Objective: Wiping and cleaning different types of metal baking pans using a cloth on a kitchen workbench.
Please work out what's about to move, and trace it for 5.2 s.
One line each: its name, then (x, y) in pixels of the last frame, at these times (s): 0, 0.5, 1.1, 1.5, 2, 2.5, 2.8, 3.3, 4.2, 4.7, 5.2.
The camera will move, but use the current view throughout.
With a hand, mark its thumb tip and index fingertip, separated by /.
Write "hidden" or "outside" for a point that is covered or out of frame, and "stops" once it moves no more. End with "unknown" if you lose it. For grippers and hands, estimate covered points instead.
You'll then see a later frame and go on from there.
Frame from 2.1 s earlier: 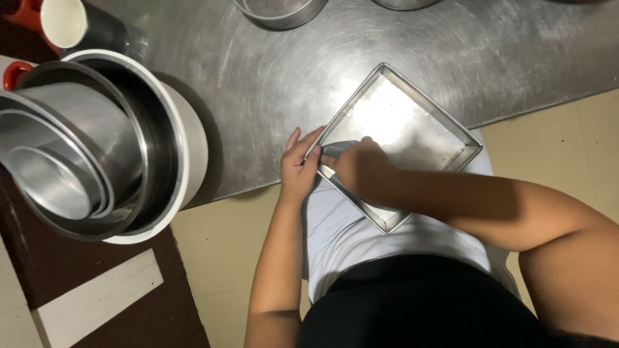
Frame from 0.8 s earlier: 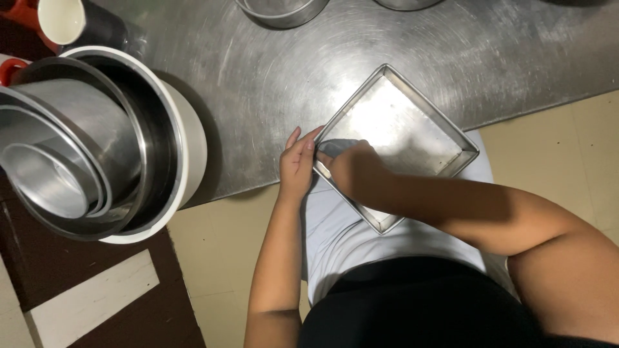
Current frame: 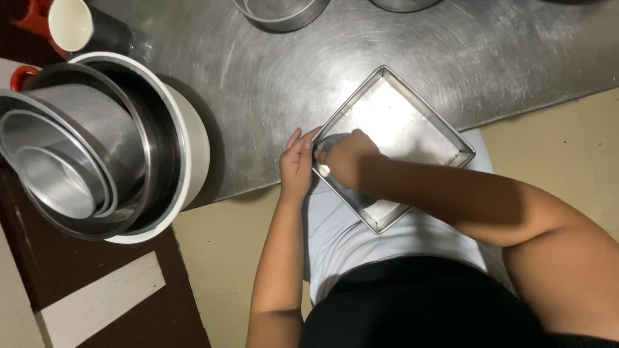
square metal baking pan: (389, 148) (389, 142) (375, 144) (370, 148) (368, 146) (368, 146) (368, 144) (367, 146) (364, 152) stops
gray cleaning cloth: (344, 162) (383, 142) (359, 157) (369, 157) (363, 168) (358, 167) (357, 164) (360, 165) (341, 182) stops
left hand: (309, 140)/(319, 131) (313, 143)/(320, 133) (313, 148)/(283, 117) (310, 145)/(290, 114) (313, 158)/(288, 115) (314, 158)/(288, 116) (315, 159)/(289, 116) (317, 161)/(289, 116) (307, 160)/(291, 115) stops
right hand: (336, 162)/(318, 155) (393, 124)/(376, 83) (364, 148)/(363, 104) (369, 148)/(347, 109) (351, 153)/(369, 169) (360, 163)/(353, 141) (363, 155)/(344, 127) (363, 151)/(345, 122) (326, 165)/(309, 123) (320, 160)/(299, 118) (320, 164)/(302, 120)

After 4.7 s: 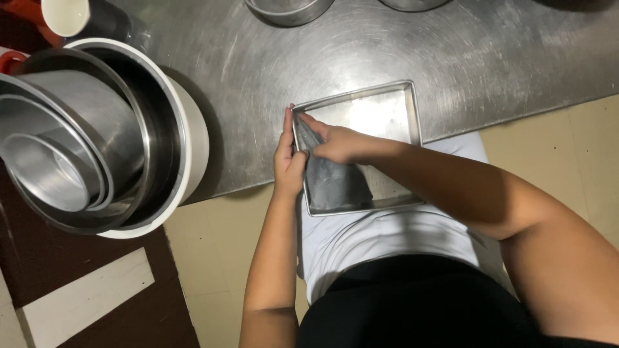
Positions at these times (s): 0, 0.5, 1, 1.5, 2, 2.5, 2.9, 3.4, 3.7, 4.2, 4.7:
square metal baking pan: (360, 149) (359, 148) (356, 145) (355, 149) (369, 116) (368, 123) (369, 122) (370, 126) (363, 124) (315, 111) (355, 124)
gray cleaning cloth: (334, 177) (334, 177) (344, 184) (345, 161) (345, 140) (352, 149) (350, 168) (402, 127) (468, 92) (459, 114) (354, 129)
left hand: (302, 153)/(290, 110) (302, 154)/(289, 109) (301, 151)/(285, 110) (301, 147)/(286, 110) (299, 144)/(297, 117) (297, 146)/(297, 118) (296, 145)/(305, 126) (307, 153)/(308, 137) (365, 200)/(360, 181) (264, 169)/(278, 154) (301, 170)/(317, 163)
right hand: (318, 154)/(298, 112) (318, 158)/(301, 113) (328, 169)/(308, 130) (333, 141)/(310, 109) (349, 118)/(331, 82) (353, 127)/(325, 106) (345, 167)/(333, 160) (411, 128)/(390, 112) (505, 110)/(507, 97) (506, 123)/(485, 122) (340, 182)/(321, 163)

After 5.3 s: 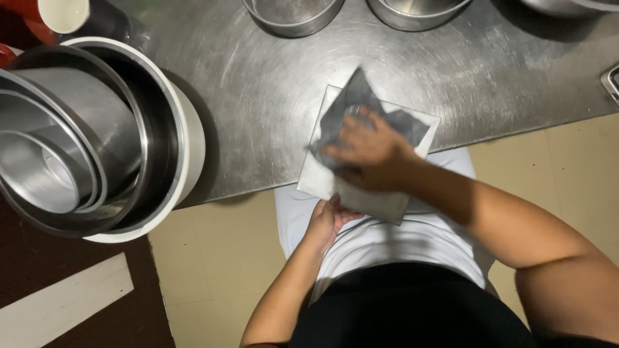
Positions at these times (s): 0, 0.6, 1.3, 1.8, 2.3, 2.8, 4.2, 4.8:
square metal baking pan: (368, 153) (372, 139) (365, 144) (359, 160) (380, 142) (405, 132) (337, 126) (306, 135)
gray cleaning cloth: (362, 121) (389, 123) (335, 169) (380, 145) (436, 129) (353, 205) (308, 151) (268, 98)
left hand: (334, 195)/(354, 195) (330, 182)/(346, 186) (312, 177)/(321, 167) (291, 174)/(319, 162) (328, 211)/(329, 199) (337, 184)/(348, 182) (294, 160)/(298, 148) (259, 162)/(276, 144)
right hand: (340, 173)/(324, 148) (372, 157)/(362, 133) (331, 207)/(305, 192) (367, 174)/(362, 136) (428, 119)/(438, 82) (359, 257)/(357, 243) (298, 189)/(290, 159) (256, 110)/(251, 86)

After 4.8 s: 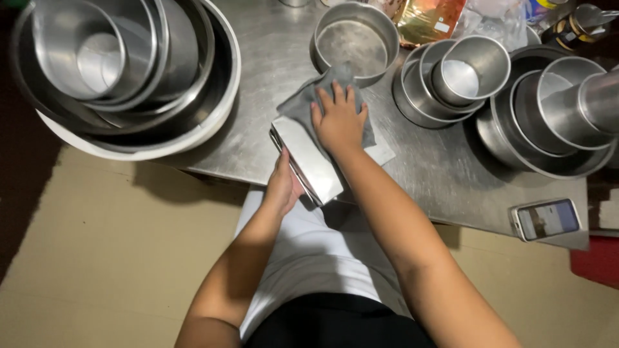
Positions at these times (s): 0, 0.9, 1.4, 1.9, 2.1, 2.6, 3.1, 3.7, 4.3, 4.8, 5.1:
square metal baking pan: (331, 150) (348, 174) (337, 160) (336, 168) (342, 170) (342, 179) (396, 192) (349, 140) (362, 212) (362, 143) (373, 163)
gray cleaning cloth: (326, 104) (314, 185) (312, 136) (336, 115) (352, 119) (379, 198) (365, 209) (341, 212) (435, 218) (344, 236) (440, 204)
left hand: (282, 147)/(299, 143) (297, 166)/(305, 157) (284, 151)/(294, 146) (289, 149)/(304, 150) (289, 149)/(305, 151) (292, 161)/(307, 160) (371, 213)/(370, 201) (286, 151)/(298, 164) (294, 161)/(316, 164) (300, 154)/(340, 143) (289, 154)/(321, 151)
right hand: (312, 107)/(318, 87) (302, 210)/(298, 179) (287, 145)/(291, 110) (341, 104)/(349, 107) (353, 106)/(359, 108) (384, 193)/(395, 169) (344, 219)/(337, 191) (332, 226)/(352, 193) (431, 162)/(405, 161) (363, 221)/(367, 207) (393, 186)/(395, 168)

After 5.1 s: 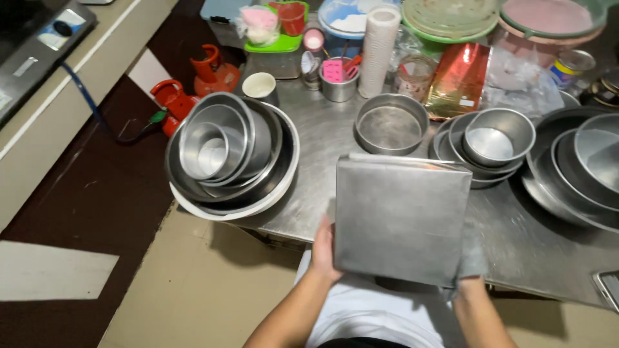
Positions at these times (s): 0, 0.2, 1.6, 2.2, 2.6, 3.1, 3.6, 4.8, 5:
square metal baking pan: (400, 220) (397, 249) (385, 252) (360, 224) (355, 208) (358, 209) (356, 210) (354, 175) (353, 158)
gray cleaning cloth: (471, 253) (475, 253) (437, 286) (418, 252) (425, 226) (401, 181) (406, 188) (433, 214) (440, 245)
shallow round metal baking pan: (392, 126) (392, 126) (392, 126) (392, 126) (392, 126) (392, 126) (403, 139) (415, 158) (418, 186)
left hand: (327, 219)/(354, 215) (326, 219)/(348, 218) (325, 223)/(326, 205) (315, 226)/(315, 193) (311, 210)/(311, 183) (315, 213)/(324, 197) (314, 213)/(325, 200) (320, 189)/(326, 172) (322, 175)/(327, 158)
right hand: (422, 240)/(421, 223) (428, 244)/(425, 229) (432, 286)/(441, 278) (422, 251)/(423, 239) (436, 239)/(441, 218) (414, 177)/(405, 152) (418, 182)/(416, 169) (440, 194)/(438, 192) (444, 225)/(442, 223)

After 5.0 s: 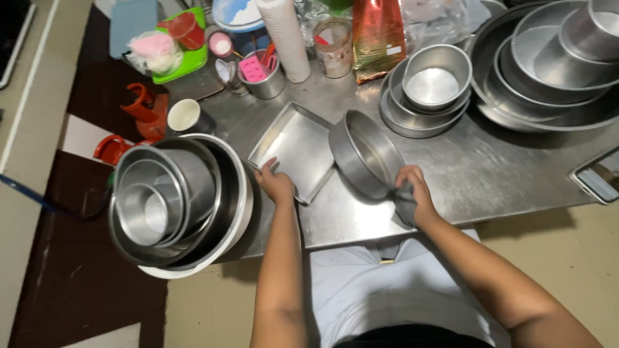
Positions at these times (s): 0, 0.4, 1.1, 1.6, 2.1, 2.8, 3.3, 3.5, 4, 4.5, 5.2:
square metal baking pan: (295, 151) (300, 127) (308, 128) stops
gray cleaning cloth: (405, 206) (423, 238) (458, 207) (375, 229) (395, 227) (399, 245) (373, 241) (365, 243) (388, 246) (371, 236) (370, 240)
shallow round metal baking pan: (367, 155) (380, 188) (392, 174) (362, 189) (372, 198) (377, 218) (378, 209) (379, 212) (367, 216) (370, 203) (363, 208)
left hand: (276, 177)/(274, 159) (290, 154)/(267, 142) (349, 216)/(344, 196) (344, 217)/(319, 191) (336, 216)/(324, 184) (340, 196)/(345, 180) (337, 214)/(336, 188) (334, 211)/(340, 180) (337, 202)/(342, 178) (334, 221)/(321, 194) (328, 203)/(325, 182)
right hand: (402, 184)/(400, 183) (416, 222)/(416, 211) (456, 191)/(474, 181) (369, 241)/(366, 236) (401, 242)/(403, 231) (401, 256)/(396, 255) (361, 255)/(359, 251) (362, 255)/(360, 252) (389, 262)/(383, 257) (356, 248)/(355, 245) (381, 254)/(381, 249)

